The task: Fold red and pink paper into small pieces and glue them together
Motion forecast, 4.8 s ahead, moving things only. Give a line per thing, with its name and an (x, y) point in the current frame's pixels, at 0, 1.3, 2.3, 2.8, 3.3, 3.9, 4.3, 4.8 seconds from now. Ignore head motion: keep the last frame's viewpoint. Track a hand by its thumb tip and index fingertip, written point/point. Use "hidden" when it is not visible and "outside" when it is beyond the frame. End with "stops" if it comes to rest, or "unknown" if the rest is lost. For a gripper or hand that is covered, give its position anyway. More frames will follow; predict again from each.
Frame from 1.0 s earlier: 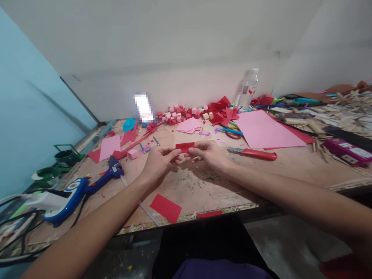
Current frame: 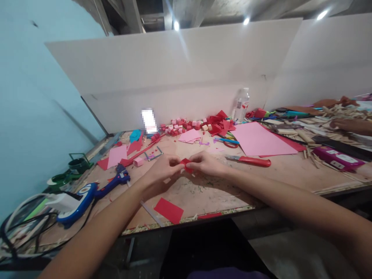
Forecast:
small folded red paper: (185, 164) (185, 160) (188, 162) (188, 162) (191, 160) (189, 156) (184, 150) (186, 151)
left hand: (187, 167)/(183, 172) (183, 159)/(185, 158) (189, 161)/(188, 166) (187, 161)/(187, 168) (188, 166)/(189, 166) (189, 161)/(187, 163) (183, 155)/(181, 159) (184, 157)/(183, 158)
right hand: (187, 167)/(188, 172) (189, 163)/(191, 168) (187, 162)/(190, 167) (188, 161)/(188, 164) (189, 159)/(192, 163) (188, 159)/(190, 163) (193, 158)/(191, 149) (189, 156)/(190, 155)

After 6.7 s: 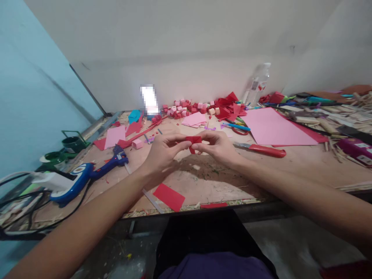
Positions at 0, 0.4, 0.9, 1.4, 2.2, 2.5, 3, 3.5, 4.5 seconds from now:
small folded red paper: (193, 143) (196, 145) (195, 146) (194, 153) (194, 149) (194, 146) (196, 144) (196, 145) (191, 148)
left hand: (192, 143)/(195, 144) (191, 143)/(196, 145) (191, 144)/(192, 147) (193, 147)/(195, 150) (194, 147)/(193, 154) (195, 147)/(193, 156) (195, 149)/(190, 159) (194, 150)/(191, 159) (190, 146)/(185, 152)
right hand: (191, 146)/(192, 146) (194, 140)/(193, 145) (193, 143)/(192, 147) (191, 146)/(191, 149) (192, 141)/(193, 145) (194, 138)/(195, 141) (195, 138)/(197, 141) (192, 141)/(195, 147) (190, 145)/(193, 149)

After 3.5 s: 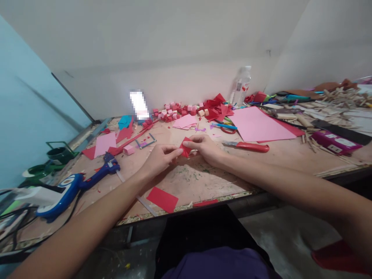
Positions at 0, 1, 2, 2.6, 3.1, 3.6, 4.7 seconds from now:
small folded red paper: (186, 146) (181, 150) (183, 156) (182, 156) (181, 154) (180, 152) (179, 149)
left hand: (184, 151)/(182, 160) (180, 148)/(176, 154) (183, 150)/(182, 157) (182, 149)/(181, 156) (182, 149)/(180, 155) (180, 147)/(178, 154) (176, 142)/(178, 146)
right hand: (181, 143)/(185, 149) (181, 147)/(183, 151) (180, 149)/(183, 154) (181, 149)/(185, 156) (182, 149)/(188, 156) (183, 148)/(188, 154) (181, 154)/(185, 156)

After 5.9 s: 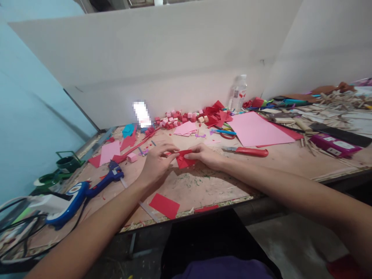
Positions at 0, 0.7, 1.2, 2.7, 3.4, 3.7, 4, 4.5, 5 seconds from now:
small folded red paper: (185, 159) (186, 151) (186, 150) (181, 147) (183, 150) (183, 149) (183, 149) (185, 153) (183, 153)
left hand: (178, 153)/(180, 153) (183, 158)/(184, 156) (183, 154)/(182, 156) (179, 149)/(174, 151) (181, 151)/(174, 148) (181, 152)/(180, 158) (181, 151)/(180, 158) (183, 156)/(180, 164) (183, 157)/(177, 164)
right hand: (183, 158)/(182, 160) (184, 151)/(185, 154) (183, 153)/(182, 157) (183, 148)/(188, 150) (181, 154)/(183, 153) (182, 153)/(183, 153) (180, 152)/(183, 154) (181, 161)/(182, 163) (180, 160)/(180, 164)

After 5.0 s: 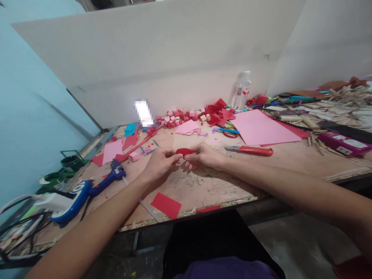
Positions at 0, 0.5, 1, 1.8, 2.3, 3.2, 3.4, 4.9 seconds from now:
left hand: (185, 156)/(179, 164) (187, 160)/(185, 169) (188, 159)/(183, 168) (186, 156)/(180, 166) (185, 155)/(179, 166) (184, 154)/(182, 159) (184, 154)/(182, 158) (179, 152)/(180, 149)
right hand: (181, 159)/(182, 163) (182, 163)/(183, 166) (182, 163)/(184, 166) (181, 159)/(183, 163) (182, 160)/(185, 163) (181, 156)/(183, 164) (181, 156)/(183, 163) (182, 150)/(180, 160)

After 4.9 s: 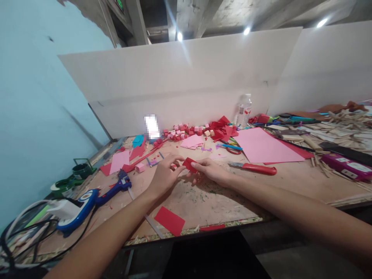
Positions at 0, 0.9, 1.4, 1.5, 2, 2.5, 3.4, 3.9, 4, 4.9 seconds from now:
small folded red paper: (190, 165) (192, 165) (189, 164) (189, 163) (186, 166) (186, 169) (185, 174) (185, 173) (184, 172) (187, 171)
left hand: (185, 166)/(186, 163) (183, 167)/(186, 172) (185, 165)/(183, 166) (184, 165)/(182, 167) (187, 166)/(187, 167) (189, 168)/(188, 171) (190, 172)/(187, 176) (190, 171)/(190, 175) (190, 171)/(190, 173) (192, 172)/(194, 173)
right hand: (188, 164)/(186, 174) (190, 160)/(188, 171) (188, 166)/(187, 170) (188, 166)/(187, 171) (188, 167)/(192, 173) (187, 167)/(192, 173) (187, 171)/(189, 176) (188, 170)/(191, 176) (188, 172)/(191, 177) (190, 173)/(193, 176)

